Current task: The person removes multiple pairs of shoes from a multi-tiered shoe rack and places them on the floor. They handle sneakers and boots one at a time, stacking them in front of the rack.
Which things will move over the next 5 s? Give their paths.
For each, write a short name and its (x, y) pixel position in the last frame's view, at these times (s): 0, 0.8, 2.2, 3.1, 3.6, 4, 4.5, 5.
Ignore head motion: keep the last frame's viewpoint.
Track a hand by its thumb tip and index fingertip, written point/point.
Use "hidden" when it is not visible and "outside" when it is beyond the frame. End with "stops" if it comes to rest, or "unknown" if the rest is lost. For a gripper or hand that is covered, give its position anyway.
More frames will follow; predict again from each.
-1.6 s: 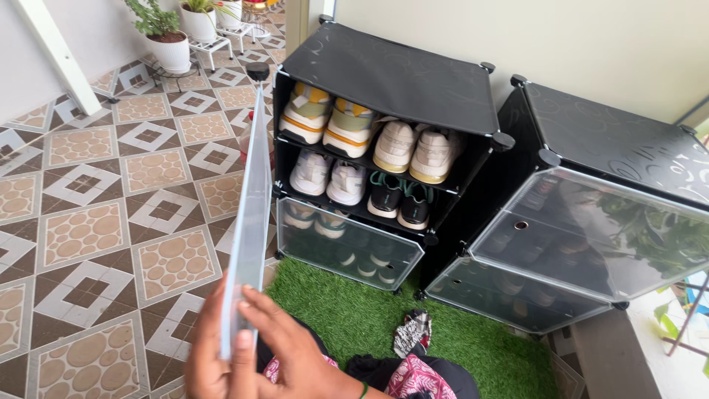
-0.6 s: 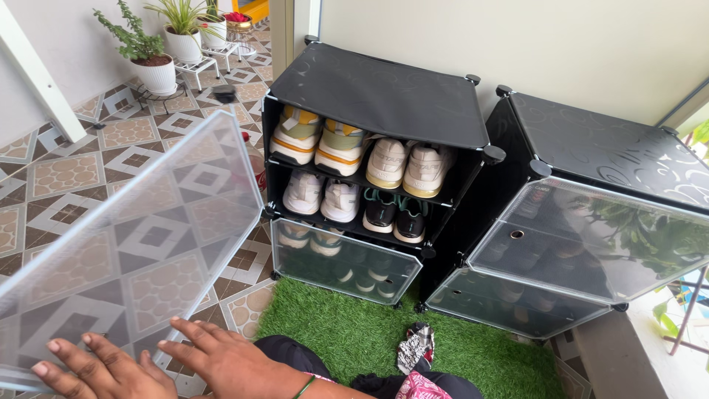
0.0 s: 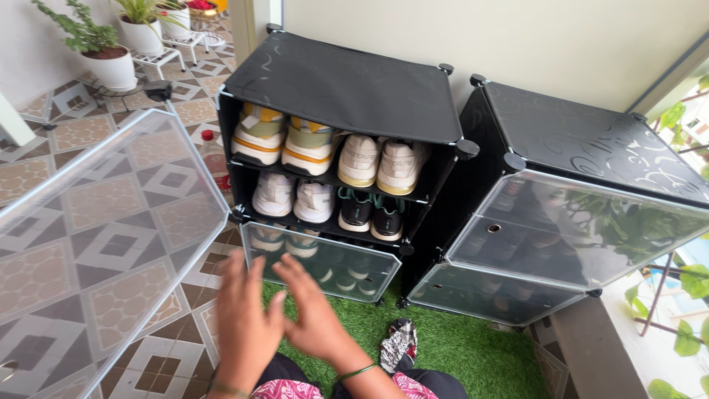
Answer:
off-white sneaker with maroon insole: (400, 166) (401, 170) (412, 162) (422, 187) (389, 260) (344, 309) (322, 311) (318, 314)
left hand: (279, 291)/(256, 260) (404, 192)/(378, 163) (412, 177)/(398, 140) (413, 232)/(405, 193) (396, 330)/(397, 293) (364, 366)/(359, 338) (346, 354)/(339, 339) (343, 367)/(340, 342)
right hand: (275, 311)/(278, 265) (395, 198)/(428, 161) (405, 179)/(437, 148) (412, 236)/(433, 204) (403, 332)/(424, 294) (369, 367)/(378, 333) (352, 358)/(354, 329) (358, 356)/(352, 328)

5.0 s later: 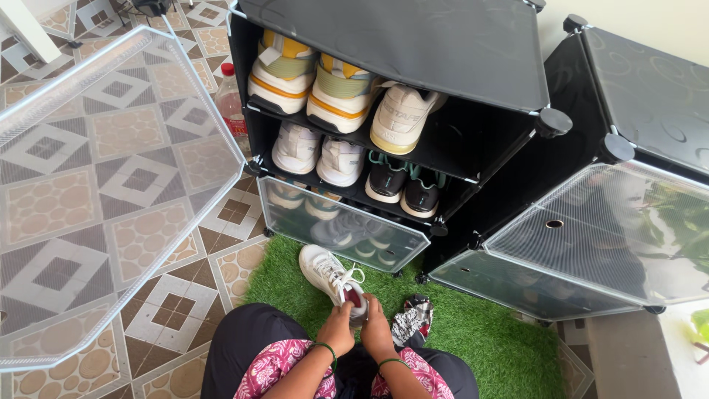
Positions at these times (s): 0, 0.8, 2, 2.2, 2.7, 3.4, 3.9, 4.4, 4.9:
off-white sneaker with maroon insole: (332, 279) (343, 292) stops
off-white sneaker with maroon insole: (402, 117) (402, 117) (415, 121) (420, 124) (431, 142) (413, 270) (333, 294) (311, 300) (310, 307)
left hand: (351, 330)/(351, 305) (361, 247)/(356, 231) (422, 138)/(377, 93) (425, 144)/(390, 102) (438, 175)/(400, 133) (416, 276)/(378, 233) (349, 289)/(318, 274) (333, 295)/(301, 295) (339, 315)/(303, 312)
right hand: (368, 322)/(365, 294) (380, 248)/(399, 225) (393, 166)/(440, 119) (397, 164)/(444, 120) (405, 190)/(451, 143) (394, 291)/(438, 239) (348, 329)/(372, 277) (332, 341)/(349, 294) (335, 347)/(350, 307)

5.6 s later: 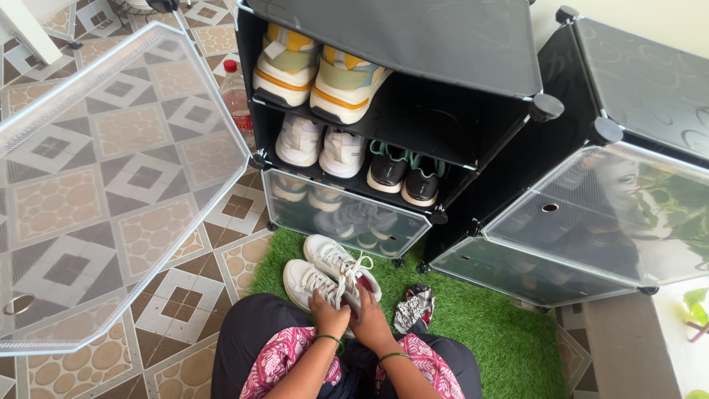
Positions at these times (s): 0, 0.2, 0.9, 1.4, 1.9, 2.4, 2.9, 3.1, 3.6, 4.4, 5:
chunky yellow, blue and white sneaker: (348, 85) (348, 85) (348, 85) (353, 80) (361, 86) (367, 90) (375, 95) (377, 103) (384, 146) (374, 228) (348, 261)
left hand: (347, 305)/(314, 288) (345, 277)/(314, 258) (360, 136)/(326, 90) (362, 109)/(314, 71) (373, 114)/(329, 78) (381, 123)/(332, 78) (396, 134)/(345, 100) (397, 144)/(346, 114) (414, 201)/(366, 166) (421, 292)/(370, 227) (387, 295)/(362, 262)
right hand: (348, 316)/(358, 284) (346, 284)/(357, 251) (360, 148)/(376, 103) (355, 143)/(385, 96) (361, 137)/(390, 93) (371, 143)/(391, 97) (367, 160)/(405, 114) (371, 165)/(406, 120) (380, 210)/(429, 163) (395, 297)/(426, 241) (377, 306)/(393, 266)

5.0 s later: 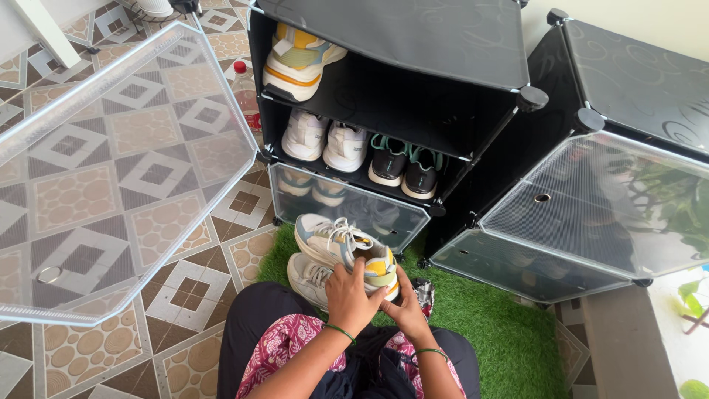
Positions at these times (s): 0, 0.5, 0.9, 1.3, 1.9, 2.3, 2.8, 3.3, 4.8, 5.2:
chunky yellow, blue and white sneaker: (348, 253) (357, 249) (363, 249) (364, 248) (367, 242) (369, 244) (365, 241) stops
chunky yellow, blue and white sneaker: (298, 62) (298, 62) (298, 62) (298, 62) (298, 62) (298, 62) (298, 62) (298, 62) (320, 77) (328, 89)
left hand: (386, 291)/(363, 258) (386, 287)/(379, 260) (367, 302)/(365, 266) (373, 296)/(365, 262) (429, 375)/(436, 333) outside (427, 261)/(407, 214) (313, 125)/(313, 116) (337, 100)/(300, 69) (360, 132)/(333, 110)
right hand: (377, 302)/(393, 265) (385, 285)/(401, 260) (384, 281)/(417, 260) (374, 284)/(416, 265) (381, 272)/(418, 259) (378, 272)/(415, 253) (393, 231)/(432, 199) (372, 176)/(396, 146) (321, 122)/(361, 86) (342, 140)/(382, 100)

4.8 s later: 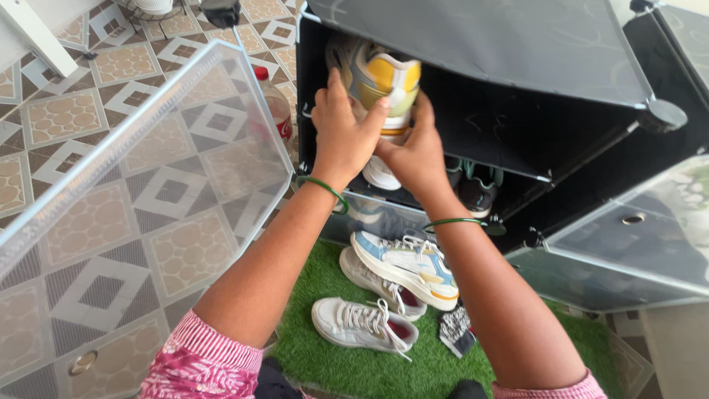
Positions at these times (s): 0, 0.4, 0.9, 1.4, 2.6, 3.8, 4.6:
chunky yellow, blue and white sneaker: (374, 83) (397, 106) (441, 167) (435, 251) (377, 293) (411, 300) (411, 300)
left hand: (386, 107)/(338, 69) (430, 153)/(386, 123) (438, 217)/(449, 148) (474, 307)/(461, 305) (386, 319)/(392, 312) (449, 203)/(451, 179) (461, 219)/(454, 184)
right hand: (368, 136)/(415, 87) (400, 160)/(448, 107) (445, 245)/(484, 174) (473, 333)/(485, 261) (411, 341)/(421, 285) (454, 213)/(474, 179) (473, 203)/(483, 192)

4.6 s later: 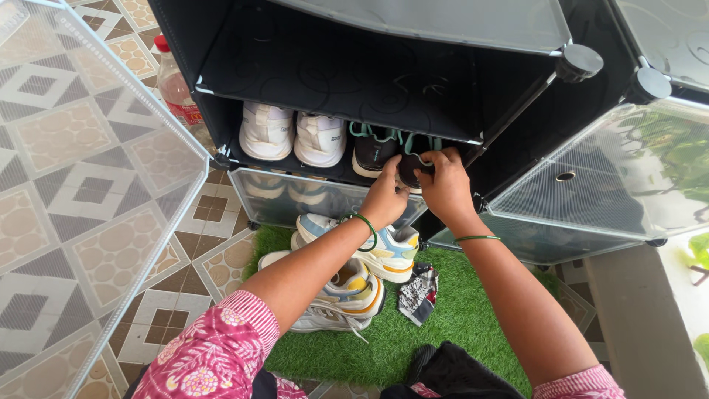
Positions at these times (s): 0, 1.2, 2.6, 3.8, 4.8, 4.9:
black sneaker with teal laces: (418, 164) (424, 202) (419, 330) (389, 295) (382, 339) (382, 339)
black and white patterned cloth: (418, 294) (418, 294) hidden (416, 276) (449, 323) (443, 326)
left hand: (408, 189)/(398, 154) (410, 226)/(395, 178) (413, 358)/(396, 304) (405, 324)/(408, 304) (430, 309)/(430, 296) (411, 285)/(409, 273)
right hand: (417, 172)/(426, 159) (425, 229)/(438, 229) (433, 305)/(445, 288) (423, 313)/(416, 303) (429, 282)/(430, 286) (416, 264)/(414, 262)

